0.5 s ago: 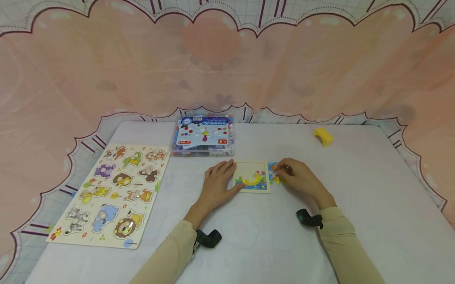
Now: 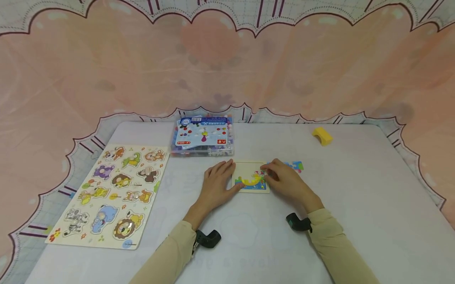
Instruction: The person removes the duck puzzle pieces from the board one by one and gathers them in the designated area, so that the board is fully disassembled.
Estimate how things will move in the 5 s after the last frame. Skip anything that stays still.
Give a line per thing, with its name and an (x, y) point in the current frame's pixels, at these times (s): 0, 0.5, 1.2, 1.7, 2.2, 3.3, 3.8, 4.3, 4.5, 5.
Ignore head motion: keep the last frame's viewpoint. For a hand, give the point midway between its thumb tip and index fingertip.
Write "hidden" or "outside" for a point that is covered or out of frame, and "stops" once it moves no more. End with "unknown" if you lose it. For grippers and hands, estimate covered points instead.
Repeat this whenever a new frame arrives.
duck puzzle piece with yellow tail and pink patch: (259, 174) (260, 174) (260, 175) (259, 176) (265, 174) (282, 175) (287, 177) (294, 177) (296, 178) (299, 179)
right hand: (258, 174) (256, 175) (257, 174) (256, 176) (260, 172) (276, 171) (282, 171) (288, 172) (290, 173) (293, 174)

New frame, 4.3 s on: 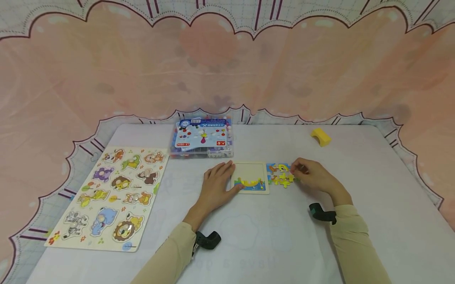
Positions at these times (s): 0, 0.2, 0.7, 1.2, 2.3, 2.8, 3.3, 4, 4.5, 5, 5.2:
right hand: (287, 172) (289, 173) (292, 174) (294, 175) (288, 173) (268, 173) (248, 180) (240, 183) stops

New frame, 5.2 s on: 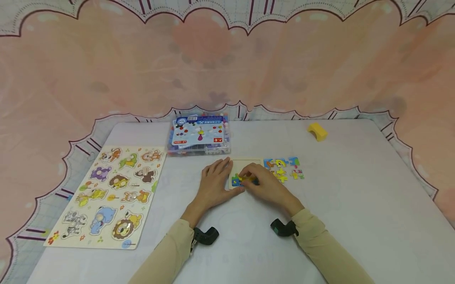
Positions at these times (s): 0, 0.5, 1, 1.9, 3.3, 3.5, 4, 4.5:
blue and green corner puzzle piece: (237, 181) (235, 180) (242, 177) (260, 177) (273, 188) stops
right hand: (236, 180) (233, 179) (241, 176) (261, 176) (273, 187) (272, 187) (277, 177) (281, 175)

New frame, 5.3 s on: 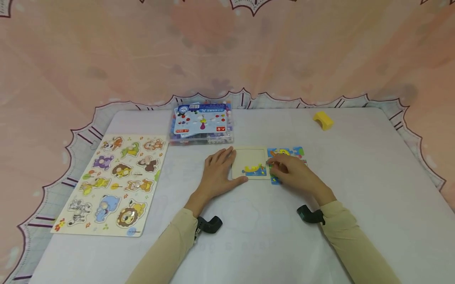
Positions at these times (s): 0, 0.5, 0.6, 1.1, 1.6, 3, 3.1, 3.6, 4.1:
yellow and blue edge puzzle piece: (251, 172) (251, 172) (251, 172) (250, 172) (251, 172) (266, 170) (268, 170) (276, 169) (283, 172)
right hand: (263, 168) (249, 172) (249, 172) (249, 172) (249, 171) (267, 169) (268, 169) (273, 168) (279, 170)

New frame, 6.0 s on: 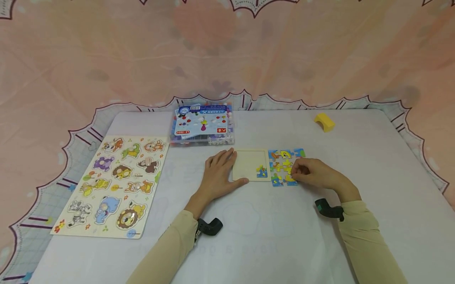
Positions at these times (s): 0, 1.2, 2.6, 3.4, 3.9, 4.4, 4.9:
blue corner puzzle piece with yellow patch: (262, 172) (262, 172) (262, 172) (262, 171) (264, 173) (272, 172) (279, 173)
right hand: (288, 177) (273, 173) (258, 172) (257, 175) (257, 177) (270, 175) (275, 174)

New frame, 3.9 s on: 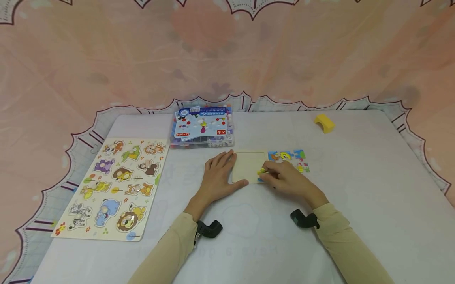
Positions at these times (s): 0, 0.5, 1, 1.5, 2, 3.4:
blue corner puzzle piece with yellow patch: (263, 174) (272, 173) (278, 174) (288, 176) (295, 176) (306, 179)
right hand: (257, 178) (269, 177) (275, 176) (284, 175) (290, 176) (304, 183)

